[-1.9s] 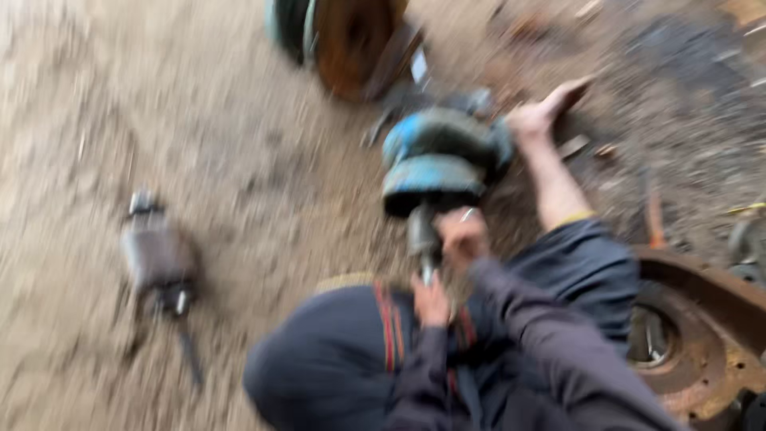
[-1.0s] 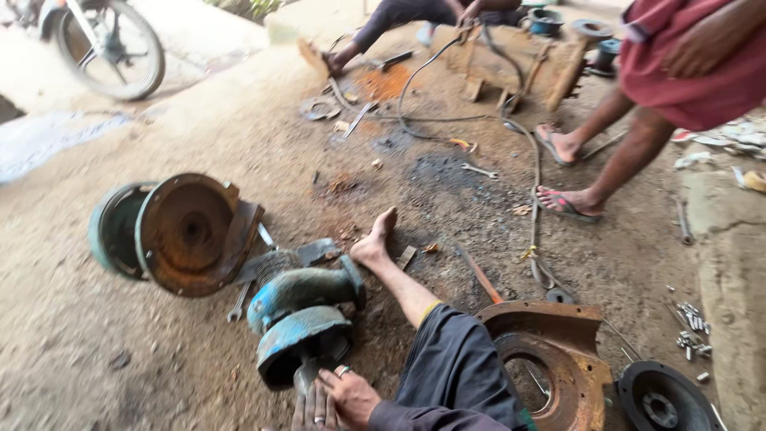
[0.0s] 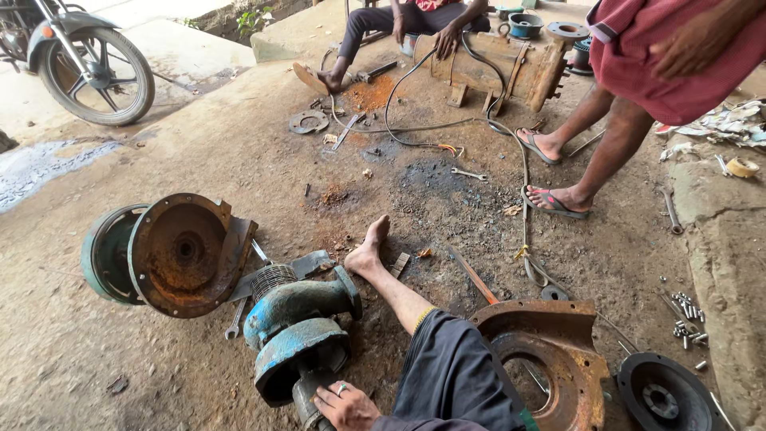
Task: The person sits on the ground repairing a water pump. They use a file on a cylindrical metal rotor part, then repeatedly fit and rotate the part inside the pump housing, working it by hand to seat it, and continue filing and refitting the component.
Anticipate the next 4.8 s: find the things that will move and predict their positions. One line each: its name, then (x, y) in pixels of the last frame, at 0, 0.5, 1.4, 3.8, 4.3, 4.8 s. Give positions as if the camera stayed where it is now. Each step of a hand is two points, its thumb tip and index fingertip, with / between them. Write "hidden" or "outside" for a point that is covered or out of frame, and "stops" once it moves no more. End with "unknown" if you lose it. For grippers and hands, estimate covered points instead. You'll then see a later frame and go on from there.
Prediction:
grey cylindrical rotor with steel shaft: (312, 395) (313, 404) (312, 414) hidden hidden hidden
left hand: (347, 379)/(340, 390) (346, 427)/outside outside unknown
right hand: (319, 406)/(311, 389) (354, 428)/(350, 418) outside/(362, 428) (444, 243)/(468, 212) (455, 245)/(468, 226) (417, 418)/(411, 411)

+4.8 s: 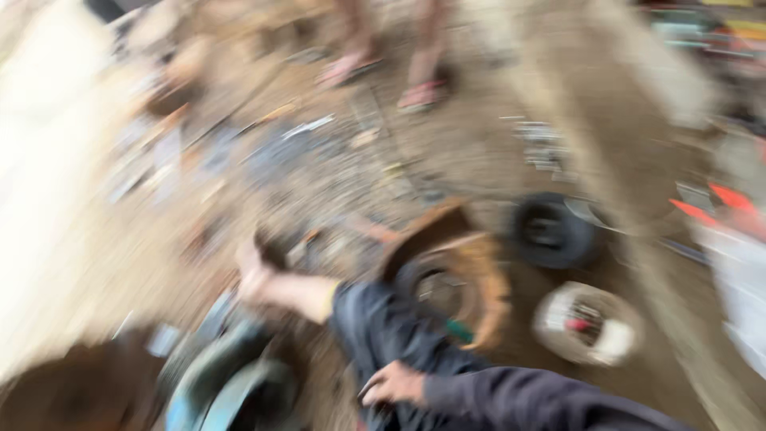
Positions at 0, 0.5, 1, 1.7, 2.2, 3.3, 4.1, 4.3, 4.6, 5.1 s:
small folded piece of sandpaper: (365, 390) (328, 383) outside (266, 428) (264, 426) outside outside outside outside (288, 418)
left hand: (332, 399)/(326, 427) (337, 424)/outside (342, 427)/outside (343, 426)/outside (344, 426)/outside (346, 425)/outside (346, 425)/outside (344, 425)/outside (342, 425)/outside (338, 430)/outside
right hand: (352, 386)/(349, 381) (332, 402)/(330, 399) outside (283, 430)/outside (286, 424)/(276, 429) outside outside outside (286, 429)/(271, 424) (284, 418)/(281, 404)

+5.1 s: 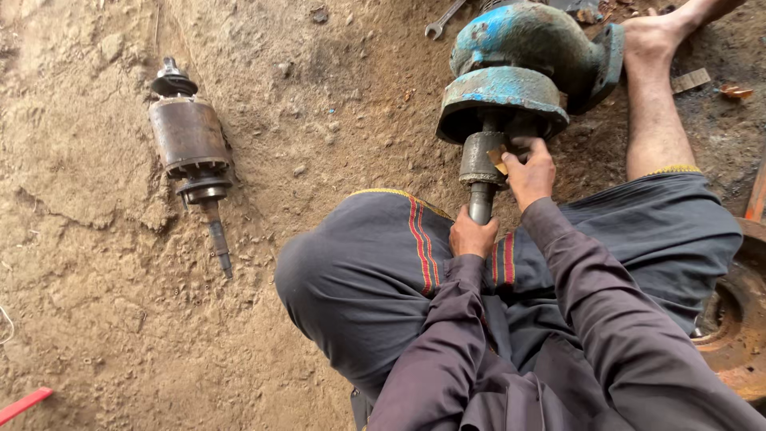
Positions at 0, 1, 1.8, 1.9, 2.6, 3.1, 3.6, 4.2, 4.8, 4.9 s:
small folded piece of sandpaper: (499, 159) (508, 171) (511, 178) (510, 179) (510, 148) (514, 181) (510, 153) (506, 156) (493, 155) (490, 140)
right hand: (500, 156)/(511, 146) (496, 168)/(510, 167) (499, 163)/(517, 166) (500, 160)/(516, 166) (500, 148)/(517, 153) (500, 154)/(516, 161) (496, 152)/(515, 155) (492, 154)/(510, 158) (478, 156)/(495, 148) (478, 152)/(495, 152)

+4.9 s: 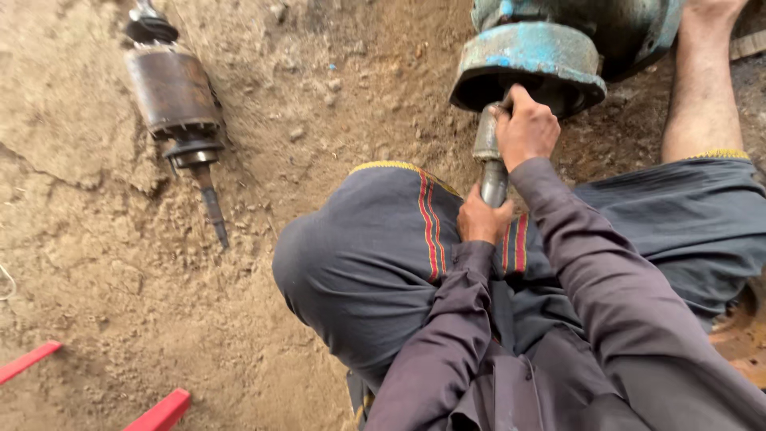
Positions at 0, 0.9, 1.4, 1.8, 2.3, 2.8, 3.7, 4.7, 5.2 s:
small folded piece of sandpaper: (506, 107) (523, 109) (531, 140) (534, 129) (536, 146) (533, 129) (535, 120) (536, 104) (521, 117)
right hand: (492, 120)/(510, 120) (508, 121)/(530, 120) (514, 121)/(533, 126) (520, 119)/(536, 127) (519, 122)/(538, 129) (512, 117)/(531, 121) (510, 119)/(530, 123) (516, 116)/(538, 119) (510, 121)/(532, 124)

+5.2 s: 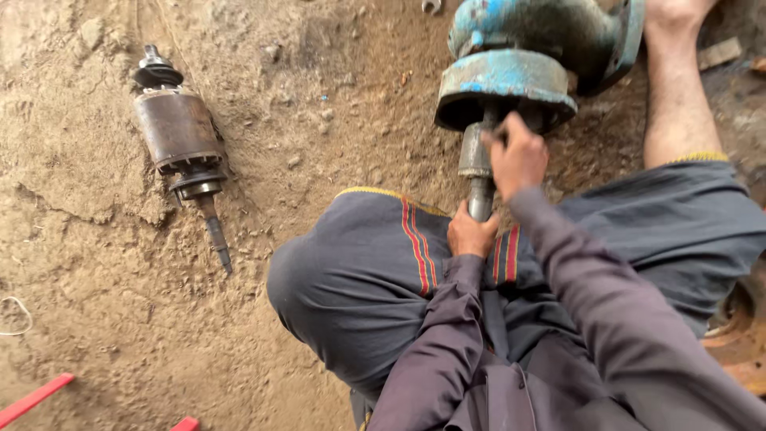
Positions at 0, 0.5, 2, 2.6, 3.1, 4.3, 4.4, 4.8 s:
small folded piece of sandpaper: (499, 134) (500, 156) (513, 129) (493, 143) (494, 163) (484, 156) (486, 150) (496, 123)
right hand: (489, 138)/(510, 140) (489, 147)/(508, 149) (493, 136)/(513, 136) (487, 142)/(505, 144) (482, 149)/(501, 151) (472, 146)/(489, 141) (471, 141)/(491, 138) (486, 133)/(503, 127)

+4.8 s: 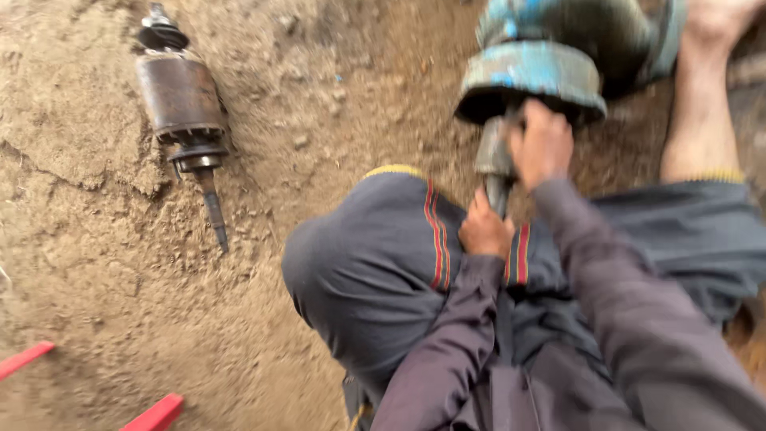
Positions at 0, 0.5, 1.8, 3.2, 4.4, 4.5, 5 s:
grey cylindrical rotor with steel shaft: (498, 150) (508, 151) (507, 140) stops
small folded piece of sandpaper: (516, 120) (569, 126) hidden hidden hidden hidden hidden
left hand: (510, 216)/(481, 187) (510, 213)/(481, 187) (510, 202)/(480, 175) (479, 170)/(462, 176) (481, 163)/(472, 178) (480, 162)/(472, 178) (480, 163)/(466, 174)
right hand: (504, 129)/(522, 124) (547, 106)/(567, 110) (542, 130)/(563, 94) (551, 135)/(570, 105) (543, 120)/(566, 78) stops

